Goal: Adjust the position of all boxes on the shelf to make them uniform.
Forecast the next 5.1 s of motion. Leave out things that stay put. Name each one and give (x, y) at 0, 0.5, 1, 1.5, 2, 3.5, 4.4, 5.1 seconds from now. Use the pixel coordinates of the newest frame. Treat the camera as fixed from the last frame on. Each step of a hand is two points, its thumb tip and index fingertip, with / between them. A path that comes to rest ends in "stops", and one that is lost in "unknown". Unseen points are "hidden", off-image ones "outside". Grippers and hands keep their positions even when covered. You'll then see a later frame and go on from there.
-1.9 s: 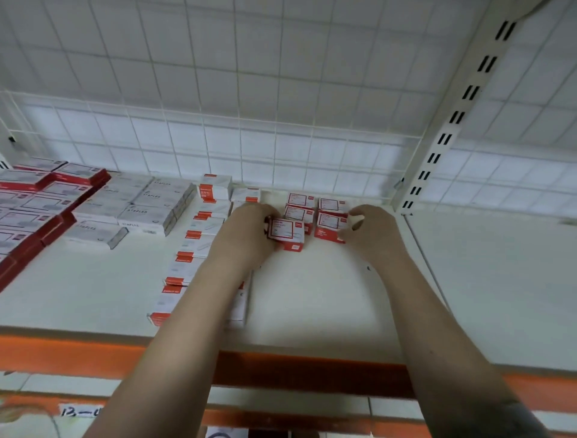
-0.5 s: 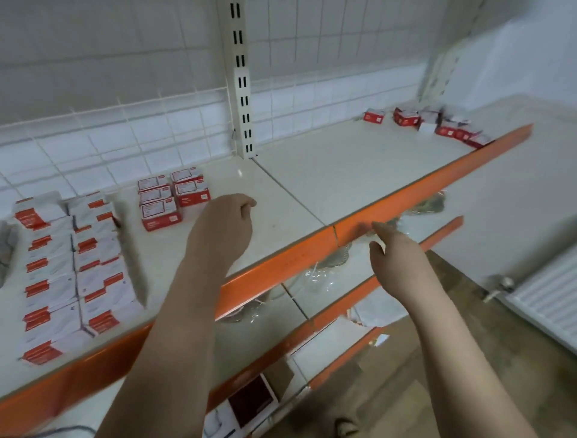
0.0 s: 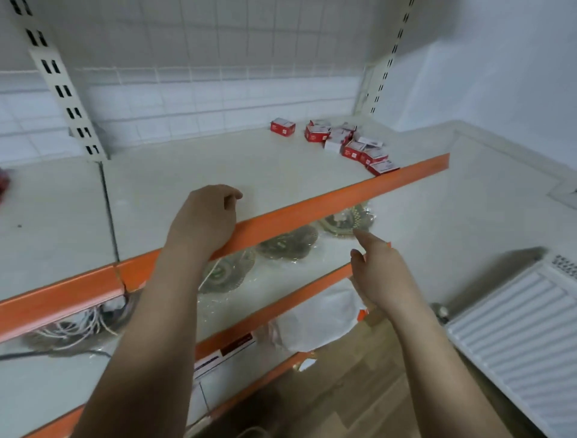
small red and white box: (282, 126) (282, 126) (288, 129) (289, 132) (295, 141) outside outside hidden
small red and white box: (316, 133) (316, 133) (316, 133) (316, 133) (315, 134) (54, 228) outside outside
left hand: (227, 193)/(240, 191) (287, 145)/(289, 142) (286, 131)/(290, 116) (288, 138)/(286, 127) (298, 147)/(287, 134) outside outside outside
right hand: (356, 244)/(355, 218) (380, 181)/(371, 165) (375, 137)/(367, 127) (356, 122)/(348, 113) (320, 139)/(313, 125) (48, 246)/(38, 213) outside (46, 257)/(65, 238)

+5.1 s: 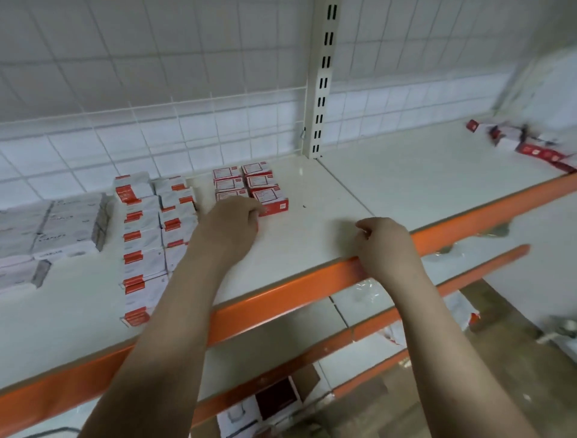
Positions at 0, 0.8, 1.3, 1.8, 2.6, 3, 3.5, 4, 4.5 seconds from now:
white box with orange marks: (508, 143) (508, 143) (508, 143) (508, 143) (508, 138) (511, 141) (489, 167) (420, 249) (291, 242)
white staples box: hidden (546, 137) (546, 137) (546, 137) (562, 125) (557, 125) (540, 142) (478, 206) (352, 190)
left hand: (253, 205)/(264, 201) (497, 183)/(503, 183) (521, 147)/(521, 147) (509, 119)/(506, 117) (523, 136)/(500, 138) (523, 141)/(504, 144) (500, 171)/(485, 170) (434, 256)/(411, 255) (304, 253)/(275, 234)
right hand: (366, 229)/(358, 216) outside outside (560, 138)/(553, 135) (560, 140)/(560, 124) (560, 137)/(551, 125) (537, 156)/(537, 142) (479, 223)/(473, 205) (352, 205)/(354, 188)

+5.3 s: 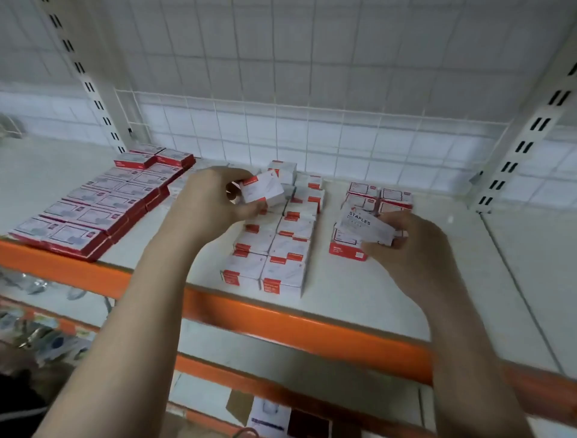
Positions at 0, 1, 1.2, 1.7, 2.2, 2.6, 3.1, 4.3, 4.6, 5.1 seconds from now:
white box with orange marks: (262, 189) (311, 173) stops
white staples box: (366, 226) (362, 220) (343, 211) (231, 187) (186, 200) (180, 198) (172, 196) (166, 196) (166, 196) hidden
left hand: (267, 205)/(256, 175) (307, 169)/(308, 164) (285, 153)/(290, 147) (156, 193)/(173, 185) (134, 201)/(153, 193) (136, 198)/(153, 191) (159, 193)/(171, 192) (163, 191)/(185, 183) (237, 198)/(259, 186) (571, 348)/outside
right hand: (360, 243)/(367, 221) (362, 237)/(372, 211) (347, 227)/(350, 207) (236, 197)/(251, 176) (194, 210)/(213, 192) (189, 209)/(209, 196) (185, 204)/(200, 186) (231, 193)/(232, 182) (345, 223)/(337, 211) outside

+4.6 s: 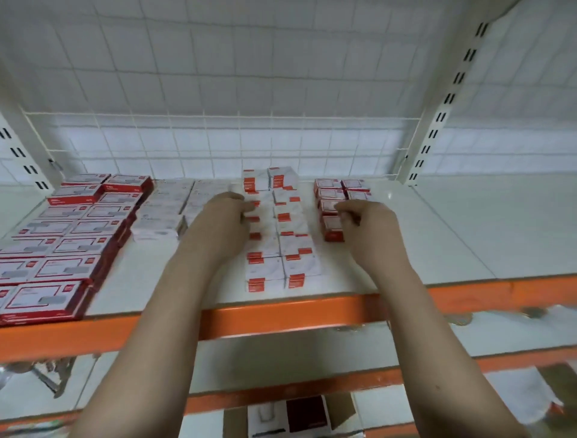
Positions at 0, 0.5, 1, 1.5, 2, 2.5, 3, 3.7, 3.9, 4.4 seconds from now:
white staples box: hidden hidden hidden outside outside outside outside outside outside (404, 278)
white staples box: hidden hidden hidden outside outside outside outside outside (546, 321) (318, 369)
left hand: (240, 209)/(253, 195) (504, 257)/(512, 243) outside outside outside outside outside outside/(569, 279) (554, 343)/(546, 338) (320, 405)/(310, 410)
right hand: (347, 211)/(333, 203) outside outside outside outside outside outside outside outside (396, 294)/(385, 273)

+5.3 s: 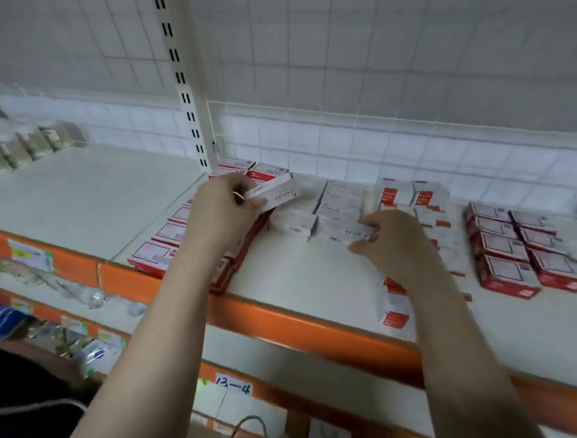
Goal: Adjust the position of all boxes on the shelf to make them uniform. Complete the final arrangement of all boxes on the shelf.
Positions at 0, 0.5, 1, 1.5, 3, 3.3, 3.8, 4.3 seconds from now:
white staples box: (345, 231) (334, 234) (332, 243) stops
white staples box: (272, 192) (283, 176) (338, 223) (332, 230) (329, 220) (337, 220) (333, 231) (332, 230)
left hand: (260, 196)/(258, 193) (278, 183)/(275, 178) (323, 220)/(327, 214) (317, 219)/(322, 211) (331, 229)/(326, 229) (281, 206)/(278, 203) (275, 200)/(272, 203) (276, 201)/(273, 195)
right hand: (348, 240)/(357, 217) (352, 239)/(353, 217) (396, 218)/(399, 208) (363, 232)/(367, 217) (338, 238)/(333, 230) (363, 214)/(353, 215) (360, 220)/(359, 239) (367, 222)/(364, 223)

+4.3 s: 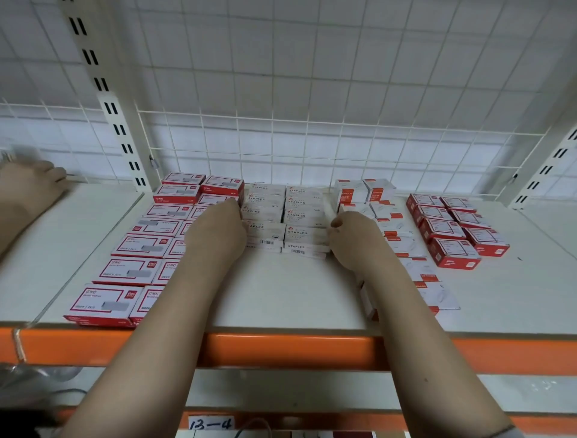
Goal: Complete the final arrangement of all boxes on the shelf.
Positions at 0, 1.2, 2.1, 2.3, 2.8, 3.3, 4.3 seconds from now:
left hand: (240, 216)/(235, 209) (403, 230)/(401, 233) outside outside outside outside outside
right hand: (336, 224)/(331, 225) (541, 305)/(518, 283) outside outside outside outside outside

